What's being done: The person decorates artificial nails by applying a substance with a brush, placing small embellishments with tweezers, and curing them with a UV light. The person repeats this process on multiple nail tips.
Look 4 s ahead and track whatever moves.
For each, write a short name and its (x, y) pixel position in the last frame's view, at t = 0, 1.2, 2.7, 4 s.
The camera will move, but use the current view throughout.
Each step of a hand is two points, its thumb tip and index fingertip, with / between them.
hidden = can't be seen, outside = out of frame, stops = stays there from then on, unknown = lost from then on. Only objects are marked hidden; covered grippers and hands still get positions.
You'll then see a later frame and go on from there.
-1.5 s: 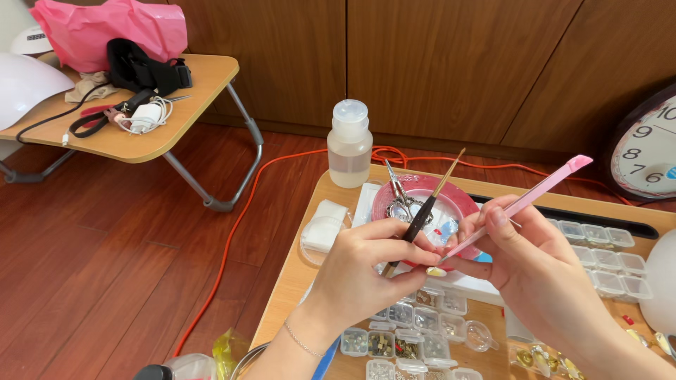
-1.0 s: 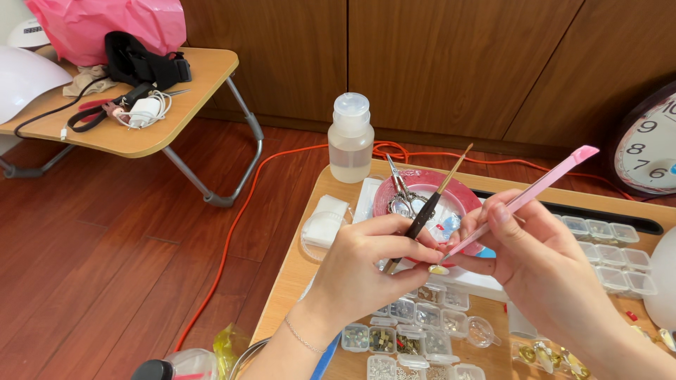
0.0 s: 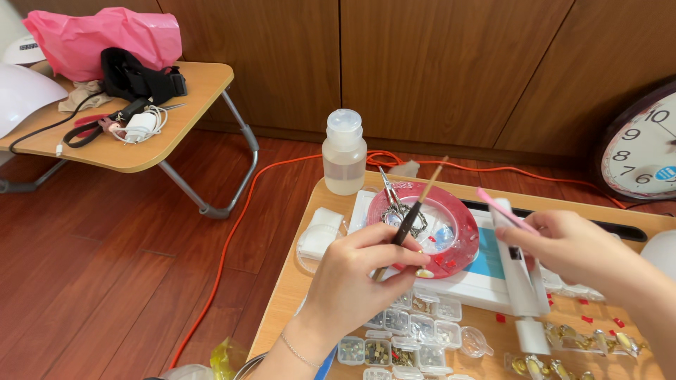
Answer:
pink tweezers: (520, 222) (541, 156) (559, 154) (558, 155)
white handheld UV lamp: (520, 274) (487, 182) (490, 184) (493, 181)
right hand: (495, 228)/(527, 259) (506, 157)/(497, 149) (520, 158)/(511, 151) (517, 158)/(513, 151)

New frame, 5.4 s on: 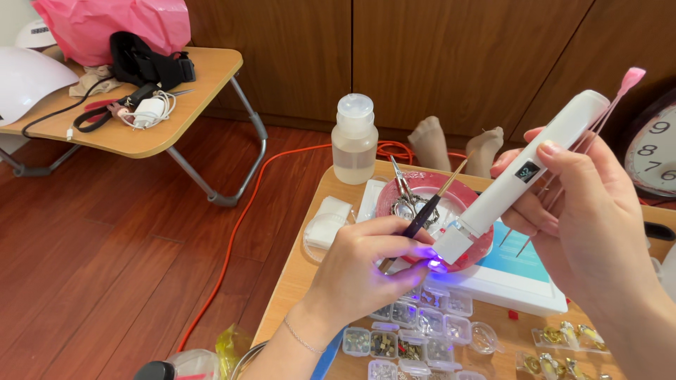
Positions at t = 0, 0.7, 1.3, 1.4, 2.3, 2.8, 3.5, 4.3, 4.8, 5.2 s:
pink tweezers: (584, 146) (583, 148) (585, 148) (584, 147) (583, 137) (520, 205) (583, 225) (527, 252) stops
black and gold nail brush: (424, 215) (423, 212) (419, 213) (419, 213) (429, 218) (430, 224) (431, 224) (443, 233) (431, 224) (431, 226)
white handheld UV lamp: (521, 177) (521, 178) (519, 178) (519, 178) (525, 181) (522, 263) (514, 277) stops
yellow nail tip on gold stand: (436, 265) (435, 266) (434, 264) (435, 264) (438, 272) (438, 271) (442, 272) (454, 286) (453, 282) (453, 280)
left hand: (426, 264)/(431, 256) (425, 264)/(432, 256) (425, 259)/(430, 256) (425, 261)/(430, 255) (429, 267)/(443, 262) (428, 268)/(446, 261) (431, 271)/(449, 262) (443, 284)/(457, 276) (447, 284)/(453, 272) (445, 283)/(449, 271)
right hand: (541, 149)/(535, 143) (540, 150)/(533, 142) (539, 150)/(537, 146) (539, 149)/(534, 145) (534, 144)/(522, 157) (518, 217)/(534, 232) (564, 206)/(557, 233) (535, 239)/(536, 228) (464, 309)/(450, 269) (457, 306)/(449, 278)

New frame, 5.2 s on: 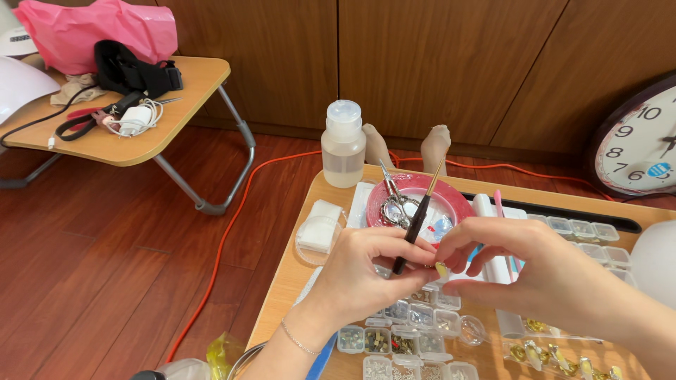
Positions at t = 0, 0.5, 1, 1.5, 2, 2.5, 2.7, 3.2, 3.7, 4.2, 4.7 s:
black and gold nail brush: (418, 220) (421, 221) (420, 222) (425, 226) (424, 233) (415, 223) (418, 222) (419, 222) (419, 225) (420, 228) (423, 231)
yellow nail tip on gold stand: (440, 270) (441, 273) (441, 275) (493, 281) outside outside outside outside outside outside hidden
left hand: (434, 273)/(437, 261) (434, 278)/(438, 263) (435, 279)/(439, 263) (453, 295)/(450, 267) (452, 303)/(449, 282) (440, 291)/(441, 271) (444, 289)/(443, 270) (444, 290)/(445, 272) (444, 293)/(443, 273) (444, 295)/(443, 276) (451, 294)/(448, 274)
right hand: (445, 294)/(437, 268) (444, 295)/(439, 276) (445, 295)/(443, 279) (495, 306)/(502, 288) outside outside outside outside outside outside/(650, 371) outside/(577, 354)

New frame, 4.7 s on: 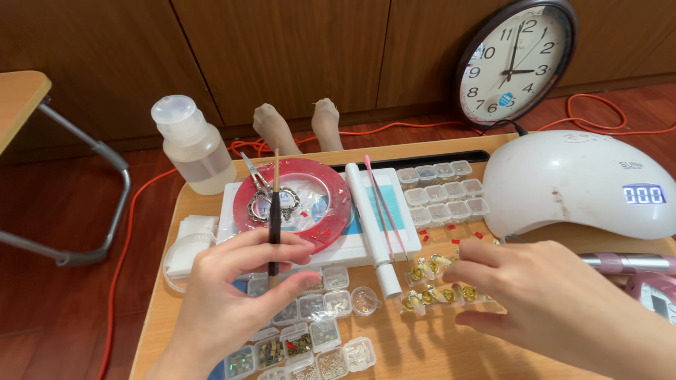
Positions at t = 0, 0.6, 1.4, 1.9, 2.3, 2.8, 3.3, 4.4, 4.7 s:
black and gold nail brush: (275, 220) (277, 218) (268, 211) (242, 202) (248, 203) (256, 209) (270, 216) (386, 234) (370, 247)
yellow nail tip on gold stand: (449, 294) (453, 296) (452, 264) (308, 237) (294, 241) (291, 257) (294, 262) (249, 225) (251, 226)
left hand: (317, 276)/(311, 256) (317, 275)/(311, 253) (306, 262)/(306, 245) (298, 256)/(292, 223) (297, 253)/(293, 227) (303, 258)/(298, 231) (307, 262)/(304, 248) (273, 236)/(268, 224) (273, 238)/(268, 224)
right hand: (461, 317)/(451, 283) (453, 306)/(461, 292) (449, 273)/(442, 256) (321, 255)/(313, 197) (328, 242)/(297, 198) (316, 249)/(306, 208) (319, 207)/(238, 203) (374, 265)/(371, 267) (361, 276)/(360, 276)

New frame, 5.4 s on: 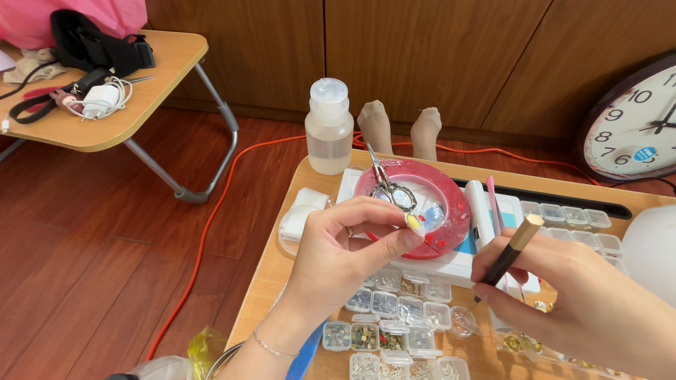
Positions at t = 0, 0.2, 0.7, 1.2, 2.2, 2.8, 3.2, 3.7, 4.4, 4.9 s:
black and gold nail brush: (502, 266) (503, 266) (507, 269) (506, 265) (567, 212) (532, 238) (557, 246) (542, 265) (541, 285) (541, 237)
yellow nail tip on gold stand: (413, 223) (414, 222) (417, 225) (417, 226) (415, 233) (406, 224) (412, 229) (418, 241) (421, 243) (403, 223)
left hand: (416, 240)/(410, 224) (415, 239)/(411, 224) (418, 241)/(414, 225) (418, 243)/(414, 228) (416, 241)/(417, 228) (412, 230)/(406, 224) (416, 240)/(410, 231) (426, 252)/(409, 247) (426, 254)/(414, 249) (408, 233)/(396, 230)
right hand: (485, 292)/(480, 292) (485, 293)/(480, 293) (491, 296)/(480, 289) (490, 290)/(485, 291) (547, 225)/(519, 202) (457, 227)/(472, 226) (461, 229)/(487, 236) (461, 235)/(515, 264) (455, 257)/(502, 283) (487, 283)/(483, 287)

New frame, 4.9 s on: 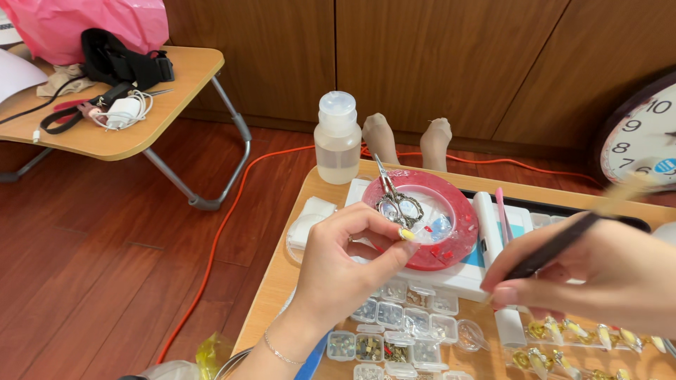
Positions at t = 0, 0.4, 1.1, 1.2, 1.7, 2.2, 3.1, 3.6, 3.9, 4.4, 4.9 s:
black and gold nail brush: (549, 251) (500, 260) (510, 259) (502, 266) (514, 259) (518, 246) (537, 211) (552, 214) (554, 242) (573, 237) (549, 250)
yellow nail tip on gold stand: (407, 234) (407, 234) (406, 233) (407, 234) (408, 232) (408, 233) (413, 242) (423, 257) (420, 250) (419, 246) (426, 256)
left hand: (411, 244)/(400, 241) (412, 246)/(400, 240) (412, 245)/(398, 239) (412, 245)/(399, 239) (413, 244)/(398, 238) (413, 242)/(399, 239) (418, 247)/(406, 246) (437, 271)/(419, 259) (437, 262)/(415, 257) (435, 265)/(415, 256) (442, 275)/(423, 268)
right hand: (493, 297)/(490, 301) (478, 304)/(479, 308) (486, 301)/(482, 303) (481, 305)/(478, 310) (490, 300)/(488, 301) (489, 290)/(487, 290) (494, 260)/(508, 257) (503, 234)/(505, 234) (472, 239)/(508, 246) (469, 229)/(513, 252) (459, 241)/(510, 255)

